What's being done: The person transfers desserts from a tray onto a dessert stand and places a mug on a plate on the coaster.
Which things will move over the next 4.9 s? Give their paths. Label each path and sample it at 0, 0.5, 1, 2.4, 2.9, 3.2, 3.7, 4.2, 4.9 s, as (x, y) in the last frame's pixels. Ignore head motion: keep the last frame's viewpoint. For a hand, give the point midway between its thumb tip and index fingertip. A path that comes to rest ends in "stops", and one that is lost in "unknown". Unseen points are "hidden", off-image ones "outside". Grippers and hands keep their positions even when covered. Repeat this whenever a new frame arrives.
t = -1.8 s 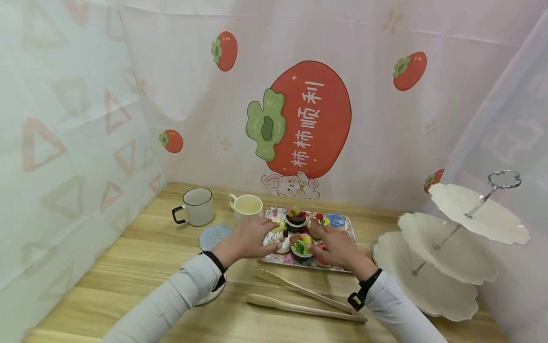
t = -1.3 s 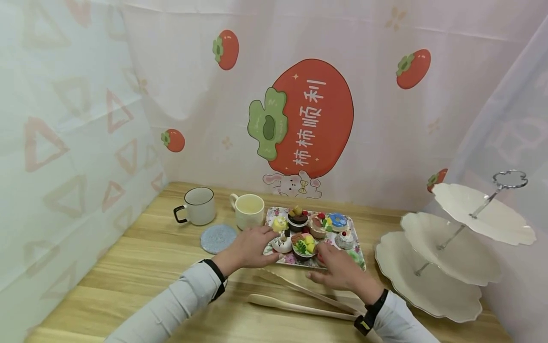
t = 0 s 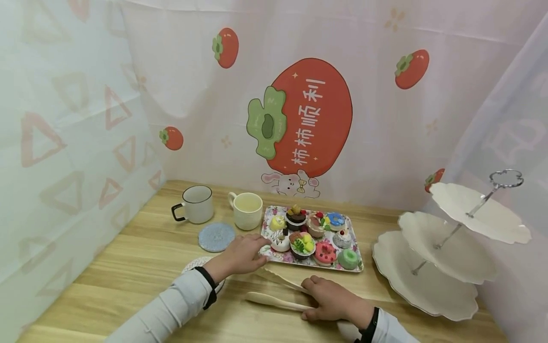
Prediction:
wooden tongs: (297, 296) (298, 296) (298, 296) (325, 248) (332, 244) (330, 246) (327, 247) (325, 252) (325, 252)
left hand: (266, 252) (267, 251) (265, 249) (257, 245) (256, 248) stops
right hand: (298, 305) (298, 305) (298, 301) (337, 260) (347, 261) (345, 264) (339, 265) (339, 266) (341, 276)

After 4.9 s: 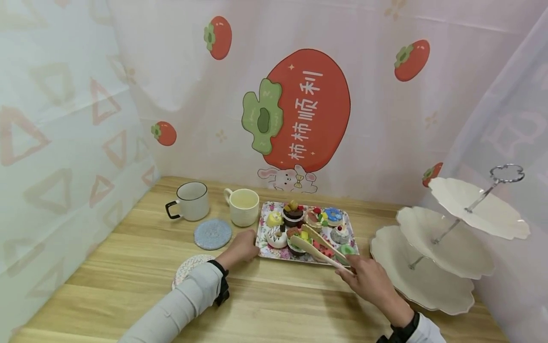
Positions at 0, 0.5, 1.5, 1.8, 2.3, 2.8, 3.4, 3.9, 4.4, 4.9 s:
wooden tongs: (323, 250) (323, 250) (351, 239) (364, 237) (380, 242) (391, 247) (401, 248) (405, 250) (408, 251) (414, 255)
brown cupcake with green and yellow topping: (299, 242) (299, 242) (323, 227) (339, 225) (354, 227) (366, 230) (377, 231) (381, 233) (382, 234) (391, 238)
right hand: (339, 273) (338, 273) (361, 260) (376, 257) (393, 262) (405, 268) (413, 272) (419, 271) (419, 274) (424, 282)

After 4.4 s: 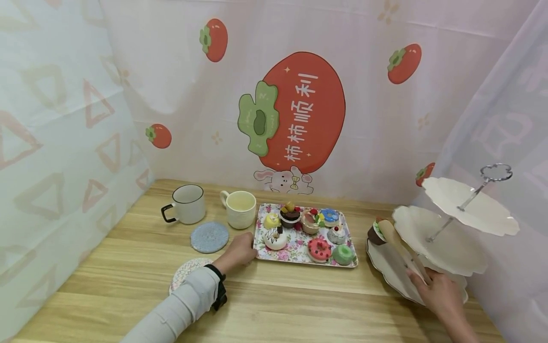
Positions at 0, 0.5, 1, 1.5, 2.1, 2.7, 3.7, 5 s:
wooden tongs: (404, 250) (410, 254) (411, 256) (409, 256) (408, 254) (406, 257) (399, 259) (358, 244)
brown cupcake with green and yellow topping: (378, 233) (387, 237) (389, 238) (389, 240) (389, 240) (394, 243) stops
right hand: (414, 272) (420, 280) (421, 280) (420, 283) (419, 282) (413, 287) (410, 284) (372, 263)

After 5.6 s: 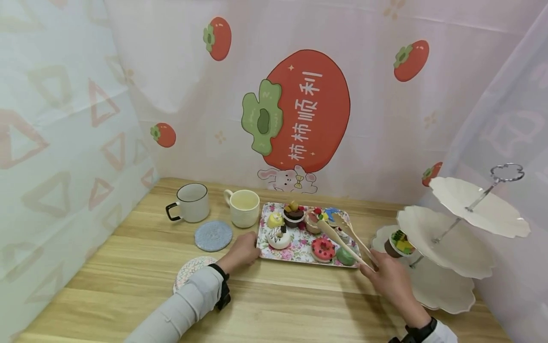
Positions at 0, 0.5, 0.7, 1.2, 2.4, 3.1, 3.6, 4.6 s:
wooden tongs: (348, 241) (343, 238) (342, 237) (337, 228) (335, 223) stops
right hand: (361, 259) (355, 256) (354, 254) (351, 245) (347, 240) (344, 243) stops

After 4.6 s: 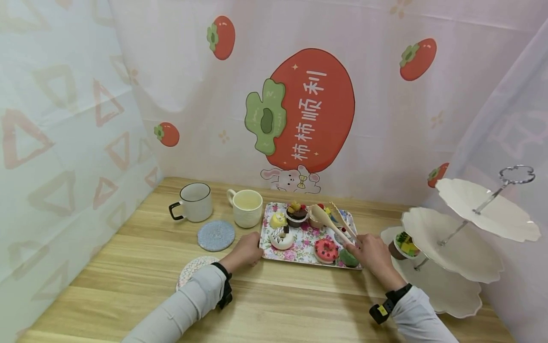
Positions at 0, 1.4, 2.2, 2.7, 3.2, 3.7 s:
wooden tongs: (336, 224) (345, 226) (361, 233) (373, 243) (380, 250) (394, 262)
pink cupcake with strawberry topping: (319, 216) (326, 215) (338, 219) (348, 226) (355, 231) (368, 240)
right hand: (347, 248) (357, 245) (375, 254) (384, 265) (393, 273) (409, 286)

